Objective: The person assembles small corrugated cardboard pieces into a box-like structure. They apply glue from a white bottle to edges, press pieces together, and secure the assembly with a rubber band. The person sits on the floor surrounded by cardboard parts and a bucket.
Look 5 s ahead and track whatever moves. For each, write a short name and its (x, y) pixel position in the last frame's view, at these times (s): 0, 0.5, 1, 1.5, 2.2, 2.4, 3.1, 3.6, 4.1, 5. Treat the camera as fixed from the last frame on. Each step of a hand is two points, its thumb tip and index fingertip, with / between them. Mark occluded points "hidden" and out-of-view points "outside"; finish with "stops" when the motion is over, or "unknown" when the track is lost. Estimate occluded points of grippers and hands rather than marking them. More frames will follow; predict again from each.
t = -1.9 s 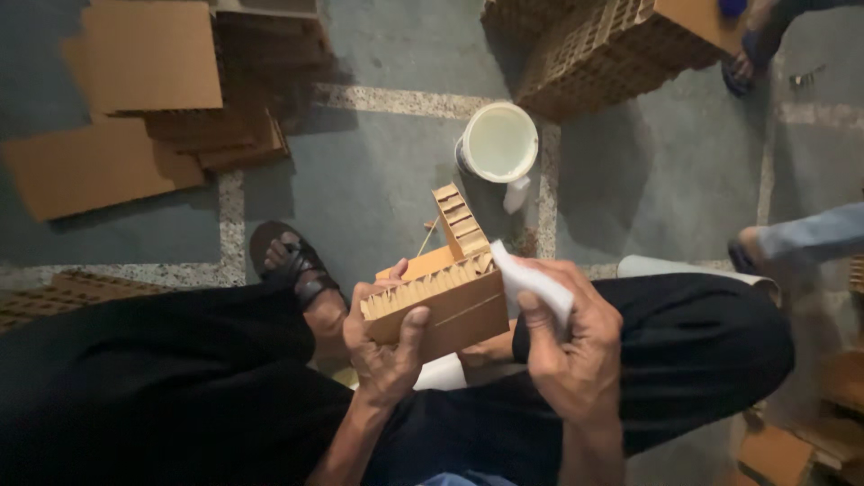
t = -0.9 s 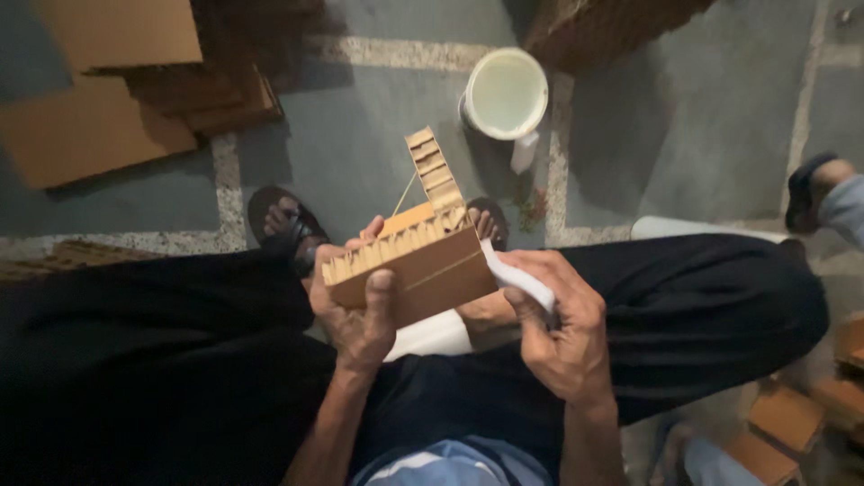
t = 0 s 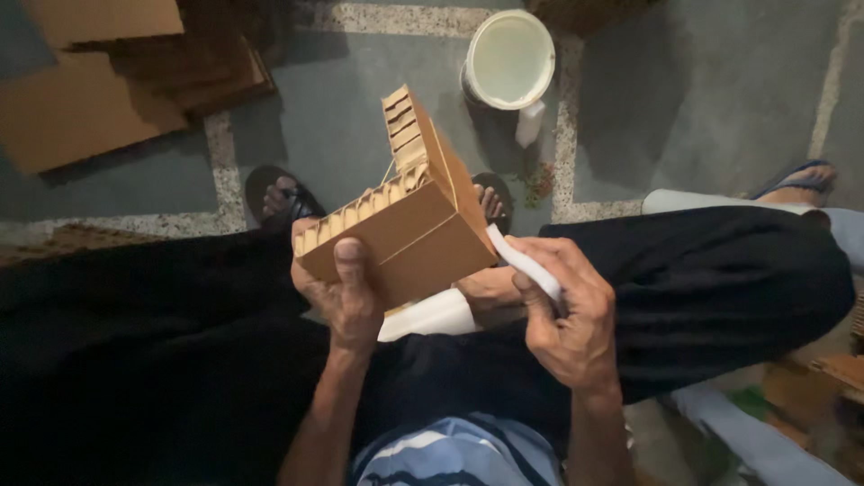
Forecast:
folded cardboard corner with rubber band: (402, 223) (402, 232) (401, 229) (418, 238) (440, 208) (437, 206) (413, 192) (383, 166) (420, 127) hidden
square white foam pad: (524, 263) (537, 244) (514, 237) (551, 224) (557, 198) (558, 181) (525, 220) (542, 291) (440, 262) (486, 178)
left hand: (352, 252)/(358, 254) (364, 250)/(368, 227) (371, 258)/(350, 246) (387, 252)/(364, 250) (415, 224)/(397, 208) (414, 214)/(393, 197) (372, 205)/(359, 199) (280, 190)/(325, 153) (367, 172)/(395, 192) outside
right hand: (516, 273)/(511, 241) (524, 258)/(518, 228) (510, 264)/(504, 222) (531, 245)/(537, 206) (540, 210)/(532, 170) (541, 193)/(533, 161) (529, 242)/(519, 200) (562, 269)/(547, 241) (438, 203)/(440, 198) (515, 119)/(504, 105)

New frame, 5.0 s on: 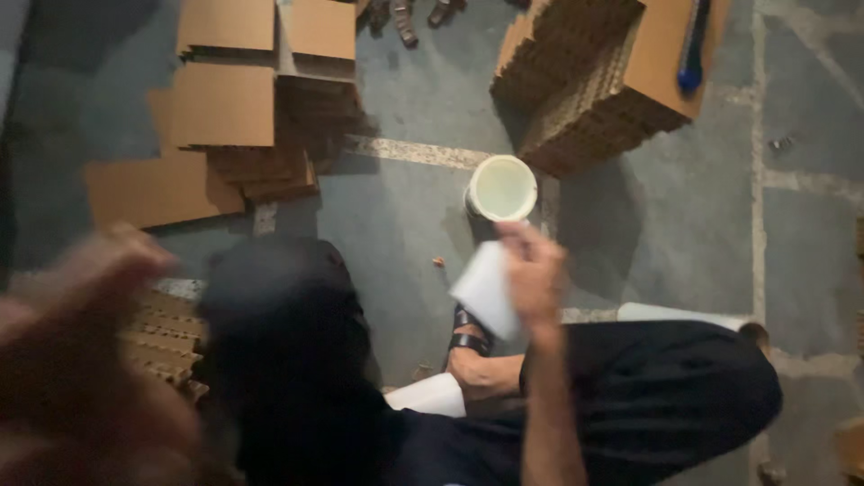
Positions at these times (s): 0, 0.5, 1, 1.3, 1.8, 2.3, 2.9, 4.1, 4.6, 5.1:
square white foam pad: (486, 288) (454, 221) stops
long white foam glue applicator: (517, 228) (517, 228) (525, 243) (584, 219) (517, 178) (548, 199) (539, 220) (570, 316) (530, 280) (547, 299)
L-shaped three-panel honeycomb cardboard: (243, 54) (243, 54) (352, 91) (388, 154) (391, 174) (393, 215) (425, 173) (475, 243) (435, 291) (437, 289)
left hand: (154, 300)/(153, 232) (238, 83)/(159, 19) (343, 181)/(270, 115) (401, 224)/(334, 180) (373, 184)/(382, 131) (384, 223)/(367, 171) (416, 170)/(401, 161) (439, 256)/(413, 219) (407, 308)/(384, 270) (408, 307)/(389, 269)
right hand: (512, 243)/(504, 231) (436, 234)/(435, 237) (543, 242)/(533, 244) (580, 217)/(574, 224) (506, 185)/(524, 187) (545, 199)/(548, 206) (546, 222)/(541, 226) (538, 313)/(557, 295) (504, 276)/(518, 255) (528, 296)/(537, 278)

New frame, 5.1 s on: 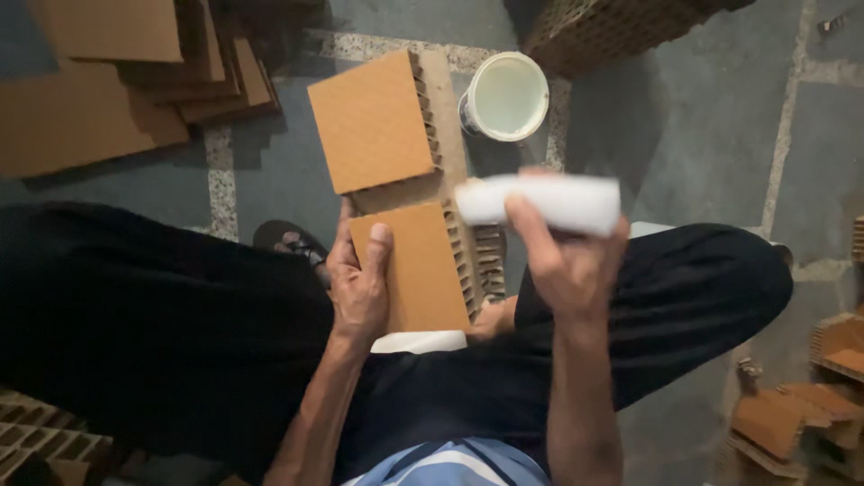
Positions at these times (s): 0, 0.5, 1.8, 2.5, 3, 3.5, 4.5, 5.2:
long white foam glue applicator: (537, 203) (540, 288) (537, 293) (497, 217) (551, 110) (560, 90) (497, 186) (552, 168)
L-shaped three-panel honeycomb cardboard: (408, 197) (395, 180) (388, 181) (394, 215) (383, 212) (380, 211) (402, 233) (418, 229)
left hand: (381, 227)/(358, 186) (359, 217)/(352, 182) (350, 212)/(345, 184) (363, 202)/(348, 176) (344, 196)/(339, 182) (350, 198)/(318, 169) (380, 216)/(337, 179) (399, 235)/(354, 187)
right hand: (515, 205)/(526, 185) (514, 296)/(514, 289) (513, 291)/(525, 269) (470, 226)/(481, 204) (533, 107)/(550, 94) (542, 95)/(561, 100) (480, 175)/(474, 172) (516, 175)/(577, 149)

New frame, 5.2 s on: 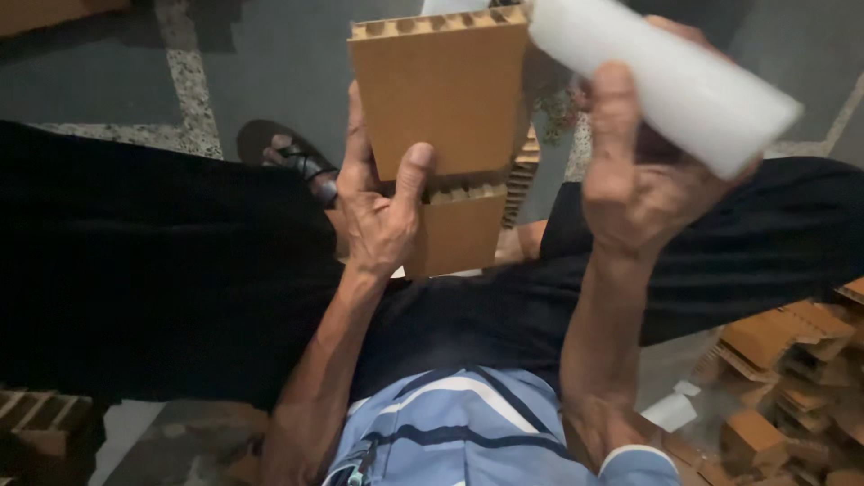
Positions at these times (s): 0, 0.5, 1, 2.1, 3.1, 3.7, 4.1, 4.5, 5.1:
long white foam glue applicator: (661, 78) (584, 202) (583, 169) (661, 30) (573, 229) (672, 210) outside outside (642, 75)
L-shaped three-panel honeycomb cardboard: (448, 151) (439, 158) (440, 161) (459, 170) (430, 146) (395, 104) (374, 89) (373, 45) (395, 50)
left hand: (425, 158)/(367, 90) (400, 153)/(363, 95) (404, 152)/(378, 93) (418, 153)/(401, 100) (371, 133)/(361, 92) (285, 104)/(334, 71) (266, 112)/(312, 71) (315, 105)/(322, 74) (352, 117)/(353, 82)
right hand: (602, 86)/(710, 49) (549, 188)/(557, 199) (542, 191)/(555, 176) (616, 54)/(687, 17) (542, 227)/(556, 208) (626, 203)/(643, 189) outside outside (625, 88)/(637, 63)

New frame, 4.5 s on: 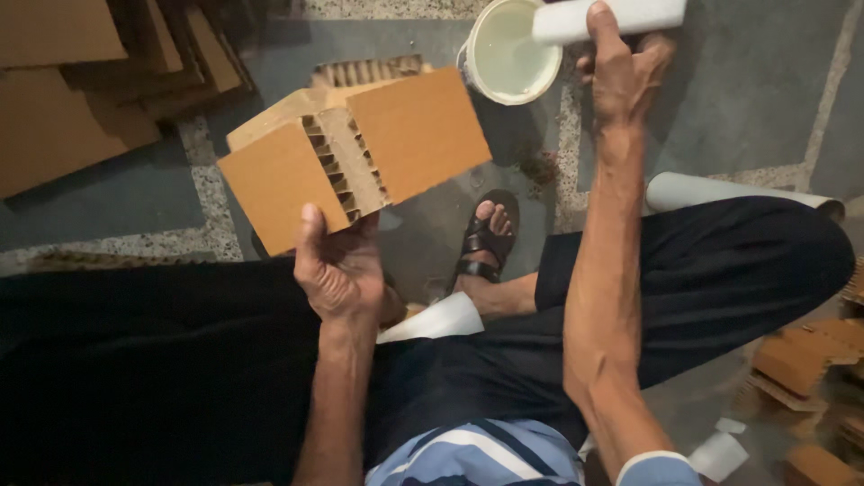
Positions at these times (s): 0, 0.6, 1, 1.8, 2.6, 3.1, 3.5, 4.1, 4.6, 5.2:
long white foam glue applicator: (607, 16) (579, 159) (472, 190) (492, 248) (540, 196) (486, 243) (600, 188) (585, 47) (556, 22) (499, 91)
L-shaped three-panel honeycomb cardboard: (351, 151) (370, 153) (377, 161) (373, 169) (380, 161) (368, 157) (317, 46) (354, 116) (366, 110) (365, 106)
left hand: (306, 211)/(311, 179) (338, 216)/(338, 182) (360, 227)/(363, 196) (346, 233)/(350, 198) (348, 232)/(354, 193) (337, 220)/(346, 182) (282, 111)/(301, 74) (333, 177)/(296, 204) (337, 174)/(310, 190) (345, 161)/(322, 181)
right hand: (596, 15)/(614, 31) (565, 172)/(575, 147) (441, 190)/(463, 158) (459, 287)/(469, 254) (504, 212)/(517, 184) (465, 270)/(477, 240) (594, 186)/(594, 167) (561, 47)/(583, 27) (544, 22)/(556, 23) (492, 87)/(492, 87)

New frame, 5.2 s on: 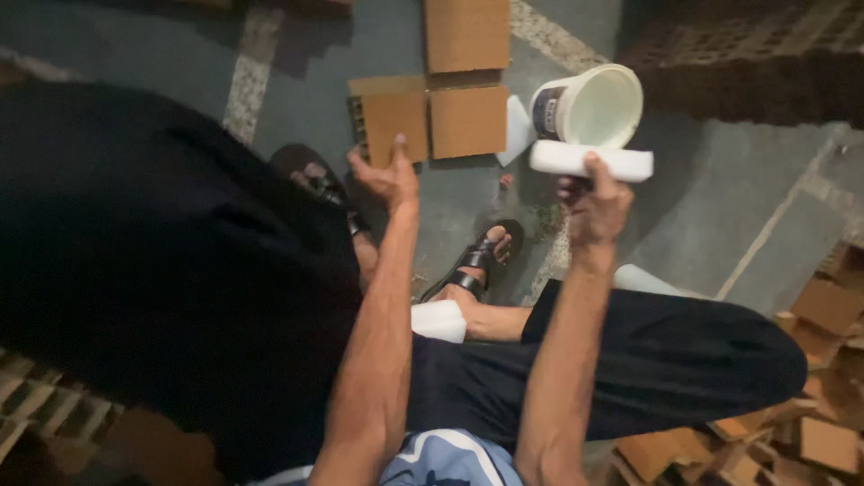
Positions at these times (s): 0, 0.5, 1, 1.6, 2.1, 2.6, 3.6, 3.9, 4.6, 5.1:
long white foam glue applicator: (591, 161) (445, 146) (452, 87) (453, 147) (475, 110) (445, 68) outside (431, 56) (647, 144) (610, 121)
L-shaped three-panel honeycomb cardboard: (445, 101) (432, 94) (431, 94) (454, 91) (462, 113) (457, 92) (451, 123) (443, 124) (433, 124) (410, 103)
left hand: (398, 137)/(364, 143) (396, 128)/(364, 140) (411, 134)/(374, 140) (420, 136)/(387, 150) (417, 189)/(392, 191) (419, 195)/(396, 190) (412, 193)/(396, 183) (414, 181)/(397, 168) (386, 102)/(380, 64) (421, 145)/(350, 110)
right hand: (592, 155)/(583, 154) (432, 142)/(447, 129) (436, 84)/(455, 73) (436, 150)/(451, 143) (454, 106)/(476, 104) (431, 67)/(446, 62) outside/(446, 19) (423, 65)/(436, 68) (628, 136)/(641, 128) (592, 121)/(613, 124)

